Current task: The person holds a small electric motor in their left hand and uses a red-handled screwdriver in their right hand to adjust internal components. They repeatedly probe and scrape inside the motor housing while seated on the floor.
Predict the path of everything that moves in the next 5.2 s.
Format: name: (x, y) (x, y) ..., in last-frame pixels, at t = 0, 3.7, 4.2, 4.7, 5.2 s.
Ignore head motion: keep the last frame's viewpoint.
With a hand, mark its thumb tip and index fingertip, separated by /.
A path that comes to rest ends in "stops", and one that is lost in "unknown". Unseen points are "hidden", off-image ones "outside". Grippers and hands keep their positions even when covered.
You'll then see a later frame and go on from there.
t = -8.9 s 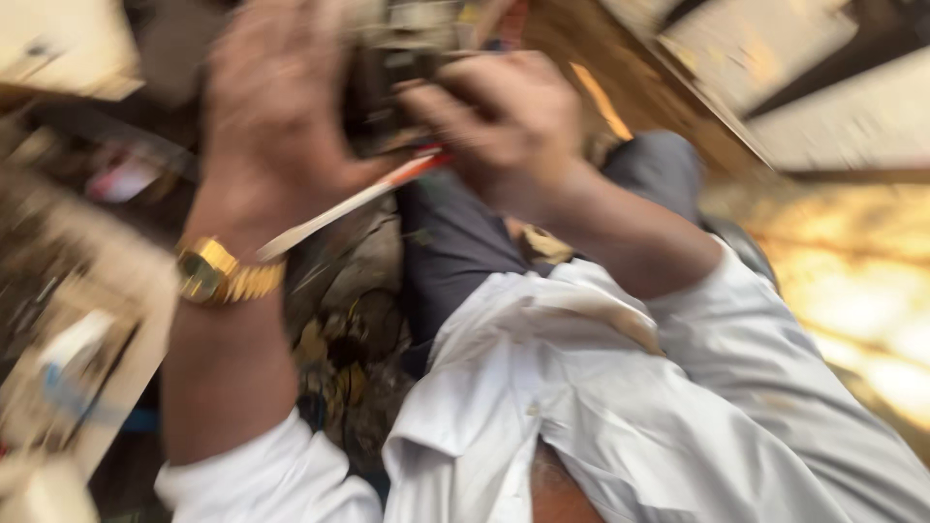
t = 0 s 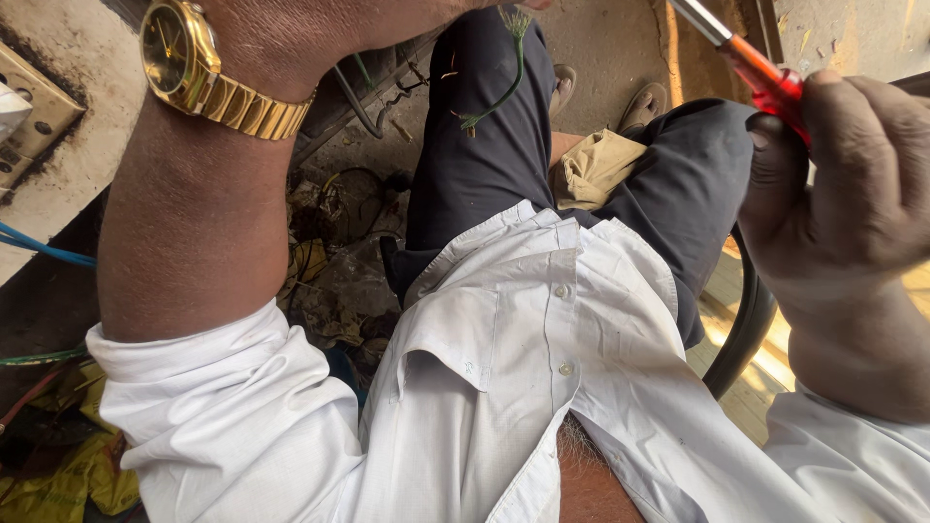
red-handled screwdriver: (756, 70) (723, 68) (728, 60) (715, 71) (691, 67)
right hand: (773, 122)/(810, 89) (752, 126)/(752, 96) (747, 103)/(775, 67) (705, 128)/(774, 84) (708, 126)/(748, 71)

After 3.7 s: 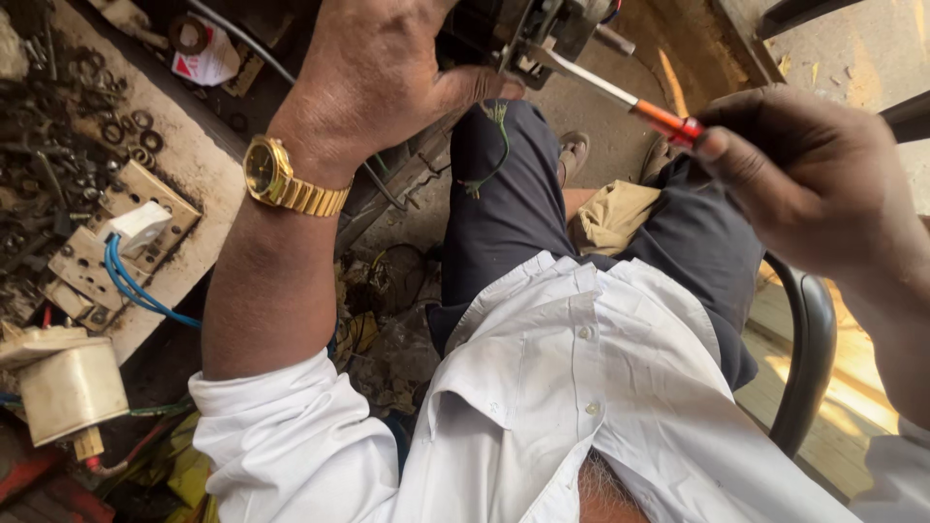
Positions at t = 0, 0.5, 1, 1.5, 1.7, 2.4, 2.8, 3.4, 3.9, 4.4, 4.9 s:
red-handled screwdriver: (666, 119) (668, 113) (655, 123) (634, 123) (638, 124) (637, 119) (628, 125) (640, 127) stops
right hand: (699, 159)/(697, 137) (693, 142)/(708, 112) (662, 166)/(701, 126) (663, 165)/(682, 119) (659, 176)/(683, 126) (658, 161)/(674, 128) (649, 183)/(677, 143) (672, 172)/(671, 138) (666, 172)/(672, 144) stops

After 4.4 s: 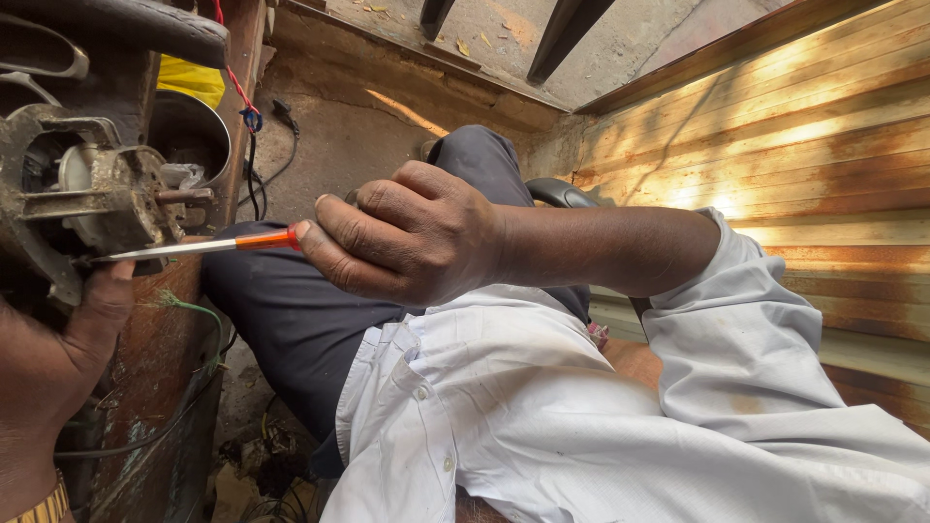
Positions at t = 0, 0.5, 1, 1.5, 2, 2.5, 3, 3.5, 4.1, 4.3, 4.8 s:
small electric motor: (70, 200) (42, 204) (52, 196) (56, 190) (57, 207) (60, 210) (62, 214) (57, 215) (57, 211) (51, 206) (120, 206)
red-handled screwdriver: (269, 240) (270, 236) (294, 218) (281, 232) (263, 238) (263, 238) (263, 243) (261, 240) (264, 241) (268, 240) (289, 226)
left hand: (151, 246)/(103, 158) (132, 261)/outside (182, 255)/outside (168, 263)/outside (169, 286)/outside (142, 297)/(55, 230) (131, 297)/(86, 299) (138, 297)/(78, 270) (142, 294)/(48, 236) (164, 278)/outside (167, 270)/outside
right hand: (327, 247)/(301, 233) (329, 248)/(307, 230) (340, 234)/(328, 203) (326, 254)/(310, 216) (337, 256)/(313, 231) (325, 251)/(302, 229) (336, 260)/(316, 228) (313, 258)/(300, 228) (317, 256)/(312, 235) (317, 268)/(298, 219) (323, 232)/(301, 210)

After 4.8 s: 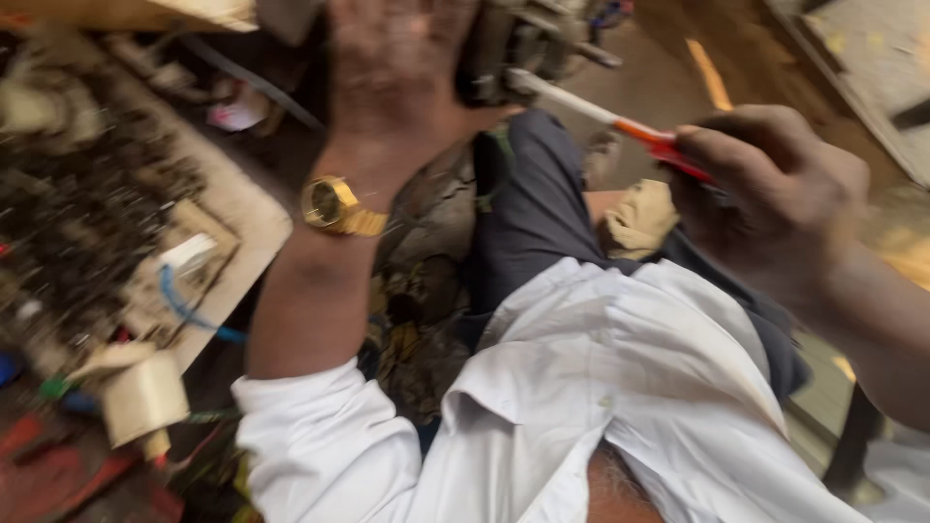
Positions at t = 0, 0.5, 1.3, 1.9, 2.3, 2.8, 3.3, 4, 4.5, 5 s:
small electric motor: (509, 44) (506, 22) (554, 101) (884, 191) (887, 214) (882, 213) (893, 270) (875, 274) stops
red-handled screwdriver: (642, 135) (620, 192) (779, 218) outside outside outside outside outside outside outside
left hand: (490, 114)/outside (510, 103)/outside (525, 179)/(527, 33) (862, 250)/(865, 185) (868, 242)/(869, 219) (892, 248)/(896, 194) (856, 309)/(897, 228) (842, 309)/(892, 228) (830, 299)/(866, 226) (824, 301)/(859, 226)
right hand: (660, 157)/(674, 128) (640, 223)/(656, 196) (779, 252)/(795, 224) (906, 342)/(929, 325) (914, 355)/outside outside outside/(912, 260) outside/(907, 249) outside outside

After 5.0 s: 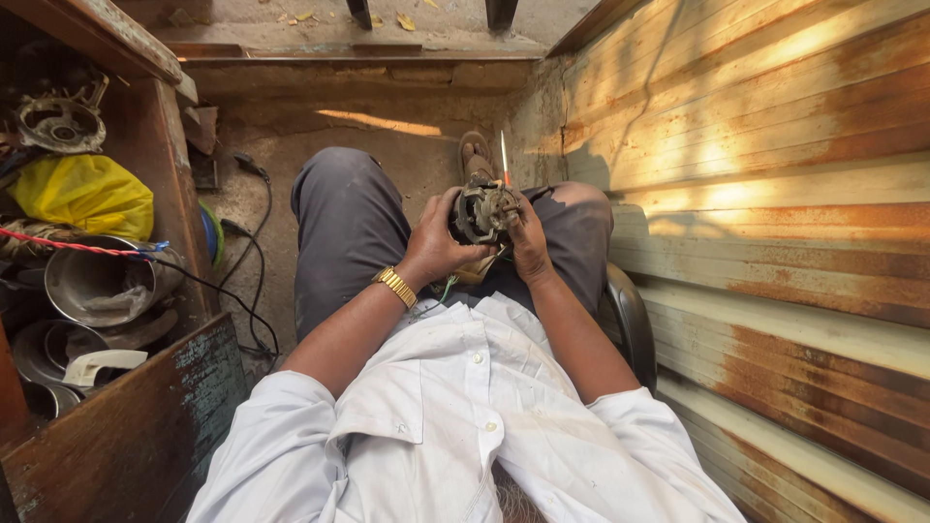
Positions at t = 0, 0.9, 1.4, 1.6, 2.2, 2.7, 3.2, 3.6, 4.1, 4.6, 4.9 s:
small electric motor: (484, 215) (481, 212) (481, 210) (481, 212) (482, 211) (498, 205) (511, 178) (425, 160) (376, 155) stops
red-handled screwdriver: (506, 171) (506, 167) (499, 169) (499, 172) (502, 175) (511, 166) (504, 186) (500, 203) (494, 223) (474, 232) (457, 227)
left hand: (494, 254)/(463, 187) (495, 252)/(460, 185) (490, 245)/(457, 185) (489, 246)/(457, 186) (492, 249)/(457, 183) (438, 185)/(445, 166) (475, 218)/(465, 160) (399, 183)/(425, 150) (320, 153)/(386, 122) (312, 156)/(376, 122) (331, 155)/(385, 131)
right hand: (509, 205)/(493, 170) (511, 205)/(498, 168) (471, 229)/(493, 173) (470, 227)/(491, 177) (483, 218)/(490, 186) (530, 199)/(508, 183) (571, 185)/(529, 163) (492, 193)/(455, 198) (507, 256)/(508, 236) (490, 264)/(500, 247) (474, 255)/(480, 240)

